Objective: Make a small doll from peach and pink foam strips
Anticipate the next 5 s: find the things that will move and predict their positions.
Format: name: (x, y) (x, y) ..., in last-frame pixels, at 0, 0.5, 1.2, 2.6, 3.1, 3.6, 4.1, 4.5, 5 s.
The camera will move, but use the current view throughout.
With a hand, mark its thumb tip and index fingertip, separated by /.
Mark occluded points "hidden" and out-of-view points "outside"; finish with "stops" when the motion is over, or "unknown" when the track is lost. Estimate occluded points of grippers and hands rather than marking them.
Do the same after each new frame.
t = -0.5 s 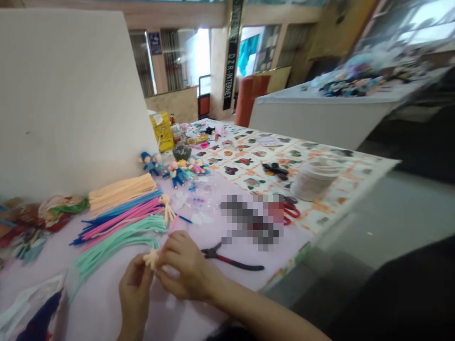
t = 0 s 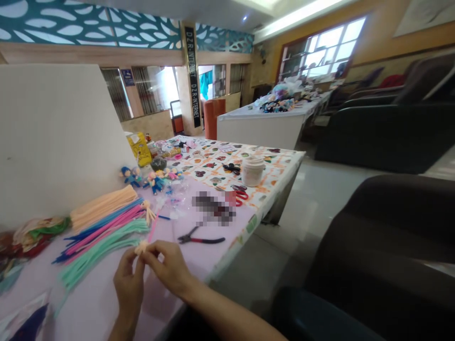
peach doll figure with pink strip: (141, 248) (147, 250) (152, 253) (148, 249) (150, 247) (154, 254) (161, 259) stops
left hand: (142, 253)/(138, 249) (146, 255)/(144, 247) (150, 253)/(149, 250) (147, 249)/(145, 249) (149, 246)/(148, 250) (155, 251)/(153, 255) (160, 259)/(162, 259) stops
right hand: (142, 250)/(141, 258) (149, 252)/(148, 259) (155, 253)/(153, 261) (149, 249)/(153, 257) (151, 244)/(158, 255) (155, 247)/(158, 254) (163, 249)/(161, 253) stops

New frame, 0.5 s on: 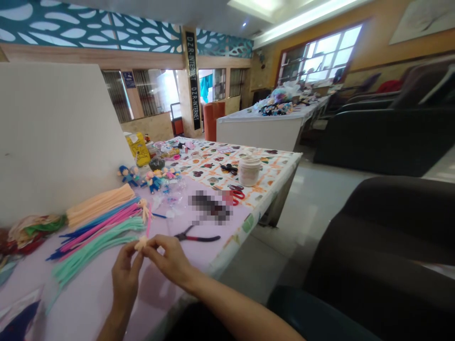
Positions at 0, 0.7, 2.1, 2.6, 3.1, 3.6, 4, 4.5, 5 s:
peach doll figure with pink strip: (141, 244) (146, 247) (143, 243) (144, 241) (148, 248) (154, 253) stops
left hand: (141, 249)/(138, 242) (144, 247)/(143, 246) (141, 244)/(139, 244) (143, 240)/(143, 245) (149, 245)/(147, 250) (154, 254)/(155, 253) stops
right hand: (143, 245)/(142, 253) (149, 247)/(147, 255) (143, 243)/(147, 251) (145, 239)/(152, 249) (149, 241)/(152, 248) (157, 243)/(155, 247) (159, 243)/(155, 250) (157, 245)/(155, 249) (157, 247)/(158, 253)

